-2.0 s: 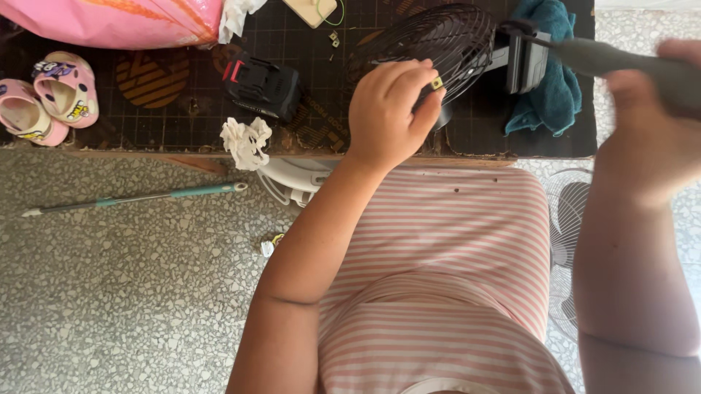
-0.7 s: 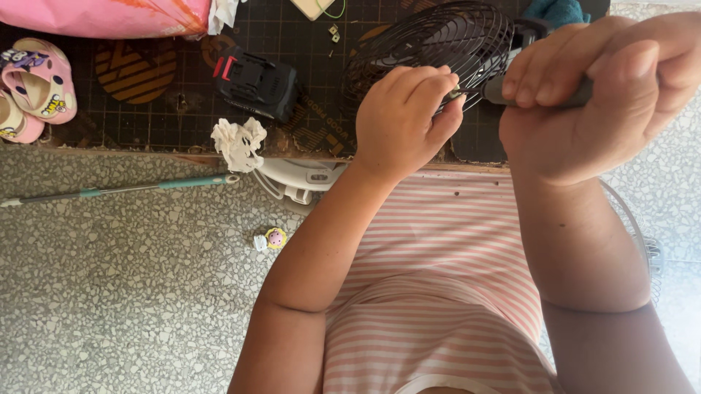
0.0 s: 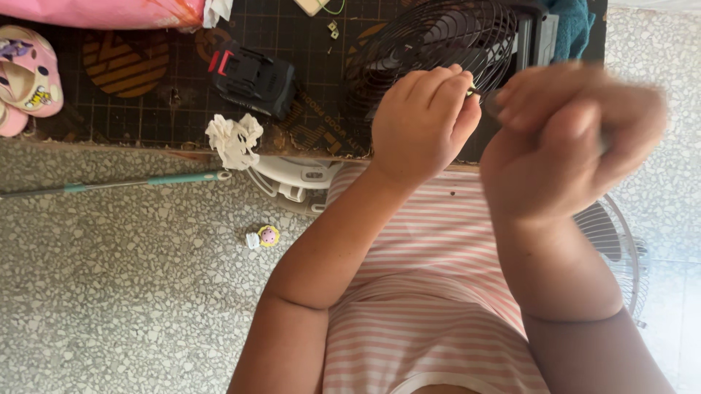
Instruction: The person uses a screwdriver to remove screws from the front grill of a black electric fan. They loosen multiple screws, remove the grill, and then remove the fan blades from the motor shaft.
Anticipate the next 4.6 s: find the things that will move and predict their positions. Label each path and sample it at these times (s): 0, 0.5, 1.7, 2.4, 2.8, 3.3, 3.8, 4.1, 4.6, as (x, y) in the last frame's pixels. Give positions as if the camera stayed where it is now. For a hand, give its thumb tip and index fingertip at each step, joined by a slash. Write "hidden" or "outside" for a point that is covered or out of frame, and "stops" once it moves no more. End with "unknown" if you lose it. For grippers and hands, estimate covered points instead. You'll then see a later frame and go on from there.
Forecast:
black electric fan: (444, 55) (453, 58) (437, 51) (441, 51) (437, 49) (436, 52) (421, 50) (420, 52) (433, 53)
gray screwdriver: (548, 123) (585, 130) (543, 113) (610, 100) (586, 124) (552, 112) (551, 91) (540, 91) (669, 91)
left hand: (473, 97)/(467, 77) (476, 108)/(472, 90) (469, 99)/(464, 78) (467, 106)/(463, 87) (467, 116)/(462, 91) (456, 105)/(447, 82) (453, 100)/(447, 78) (456, 97)/(450, 76) (457, 93)/(450, 71)
right hand: (581, 124)/(576, 105) (540, 155)/(557, 147) (554, 141)/(578, 123) (571, 120)/(594, 112) (565, 165)/(582, 128) (493, 117)/(582, 66) (518, 108)/(603, 79) (510, 108)/(578, 81) (700, 93)/(683, 104)

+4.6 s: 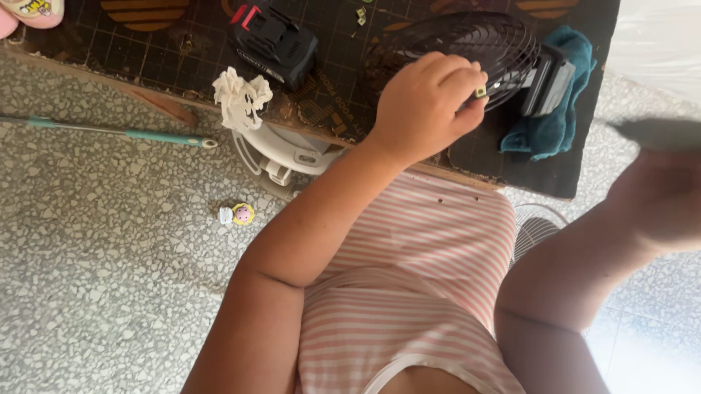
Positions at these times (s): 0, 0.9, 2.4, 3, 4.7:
black electric fan: (471, 55) (437, 65) (483, 40) (502, 11) (541, 82)
gray screwdriver: (663, 134) (540, 192) (584, 114) (567, 106) hidden
left hand: (484, 98)/(486, 75) (346, 45)/(347, 33) (443, 123)/(442, 80) (373, 5)/outside unknown
right hand: (688, 139)/(672, 146) (545, 178)/(560, 159) (530, 119)/(573, 67) (529, 110)/(583, 55) (610, 91)/(585, 61)

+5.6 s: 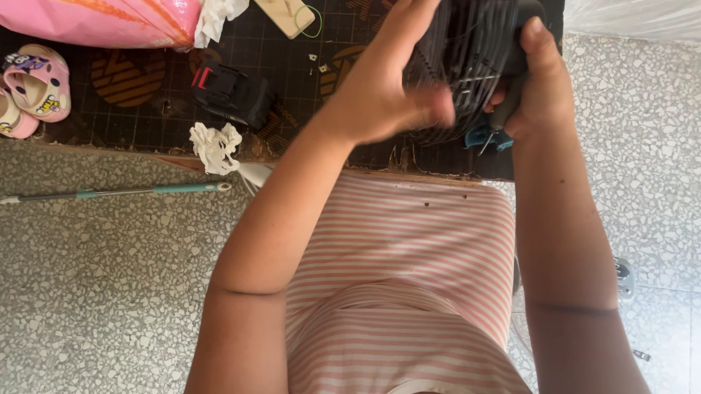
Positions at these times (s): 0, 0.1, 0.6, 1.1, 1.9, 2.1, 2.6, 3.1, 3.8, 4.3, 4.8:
black electric fan: (466, 57) (458, 53) (439, 58) (436, 59) (446, 49) (444, 53) (432, 42) (428, 33) (427, 40) (426, 27) (465, 32)
gray screwdriver: (506, 104) (498, 107) (506, 39) (501, 28) (496, 23) (490, 22) (489, 12) (481, 10) (477, 0) outside (607, 19)
left hand: (459, 103)/outside (465, 122)/outside (450, 99)/(409, 42) (425, 108)/(402, 5) (434, 83)/outside (430, 75)/outside (455, 84)/(414, 4) (458, 66)/(414, 14) (431, 66)/outside (437, 51)/outside (377, 61)/outside
right hand: (534, 26)/(493, 49) (528, 26)/(495, 43) (481, 38)/(495, 14) (486, 37)/(483, 23) (477, 37)/(477, 21) (481, 32)/(478, 20) (480, 28)/outside (476, 26)/outside (464, 10)/outside (452, 13)/outside outside

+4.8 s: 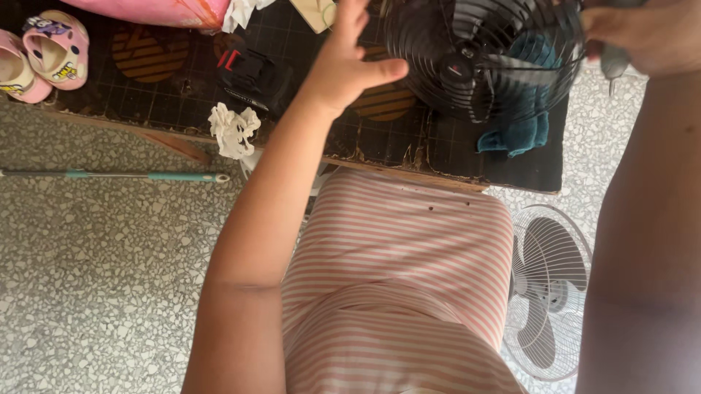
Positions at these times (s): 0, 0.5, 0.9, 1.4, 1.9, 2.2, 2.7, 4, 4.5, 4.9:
black electric fan: (482, 53) (488, 46) (488, 51) (453, 70) (466, 67) (473, 69) (463, 52) (472, 42) stops
gray screwdriver: (613, 53) (562, 98) (559, 98) (525, 127) (530, 118) (525, 125) (538, 99) (442, 122) stops
small metal clip: (344, 70) (344, 70) (344, 70) (344, 70) (344, 70) (344, 70) (344, 70) hidden (361, 91) (485, 92)
left hand: (405, 70)/outside (415, 27)/(409, 17) (414, 11)/(409, 18) (355, 85)/(369, 32) (389, 107)/(386, 55) (437, 119)/(436, 98) (437, 130)/(430, 75) (342, 76)/(340, 70) (359, 94)/(352, 84) (473, 103)/(470, 85)
right hand: (583, 21)/(591, 14) (573, 92)/(569, 48) (592, 56)/(565, 54) (540, 116)/(533, 82) (572, 84)/(546, 78) (569, 99)/(548, 87) (579, 28)/(544, 56) (494, 103)/(499, 93) (481, 94)/(481, 91) (504, 91)/(492, 80)

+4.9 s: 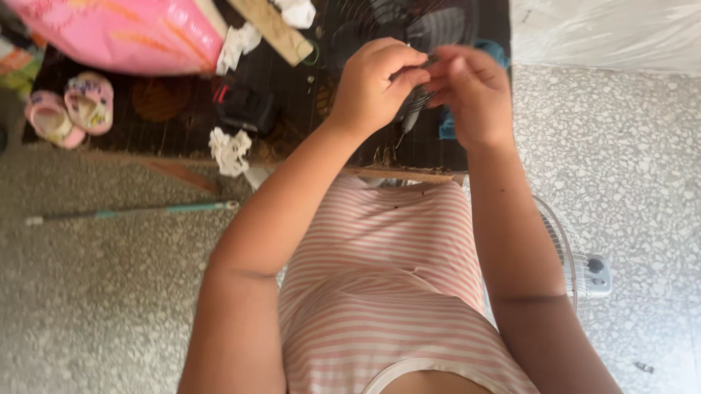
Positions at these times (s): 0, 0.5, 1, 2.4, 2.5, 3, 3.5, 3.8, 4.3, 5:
black electric fan: (416, 27) (416, 27) (408, 61) (422, 47) (423, 47) (427, 46) (426, 48) (425, 49) (425, 52) (429, 55)
small metal clip: (428, 62) (484, 89) (490, 79) (461, 95) (458, 96) (452, 97) (444, 99) (440, 101) (443, 100) (452, 104)
left hand: (424, 75)/(416, 58) (473, 93)/(469, 40) (371, 58)/outside (419, 123)/(435, 43) (419, 122)/(434, 42) (422, 116)/(433, 39) (421, 118)/(431, 41) (420, 120)/(430, 43) (421, 122)/(430, 46) (426, 124)/(435, 49)
right hand: (459, 65)/(447, 56) (498, 90)/(502, 87) (496, 81)/(498, 76) (463, 100)/(464, 92) (460, 102)/(461, 95) (452, 103)/(455, 96) (441, 107)/(448, 102) (437, 110)/(444, 105) (440, 109)/(446, 103) (447, 109)/(460, 106)

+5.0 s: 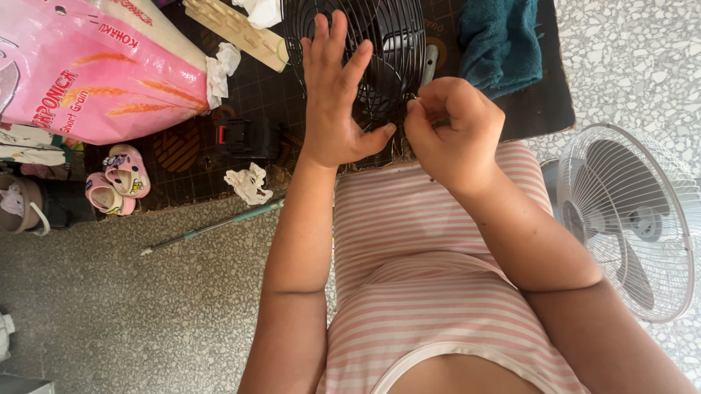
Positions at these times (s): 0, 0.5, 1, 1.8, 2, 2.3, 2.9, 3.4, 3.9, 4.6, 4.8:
black electric fan: (370, 49) (371, 50) (365, 46) (373, 35) (377, 20) outside (351, 38) (321, 57) (325, 70) (382, 94) (382, 81)
small metal clip: (414, 97) (411, 99) (417, 93) hidden hidden hidden hidden hidden hidden outside (524, 44)
left hand: (400, 123)/(369, 45) (401, 122)/(371, 45) (402, 117)/(394, 98) (389, 98)/(374, 86) (393, 77)/(378, 61) (407, 53)/(381, 20) (385, 58)/(366, 27) (319, 73)/(274, 29) (279, 123)/(213, 99) (377, 112)/(352, 64) (382, 112)/(357, 54)
right hand: (415, 100)/(425, 94) (415, 100)/(444, 86) (419, 96)/(448, 86) (400, 72)/(427, 63) (408, 51)/(434, 35) (417, 5)/outside (488, 44)/(501, 34) (480, 73)/(484, 63) (367, 34)/(366, 22) (527, 2)/outside (532, 50)/(536, 40)

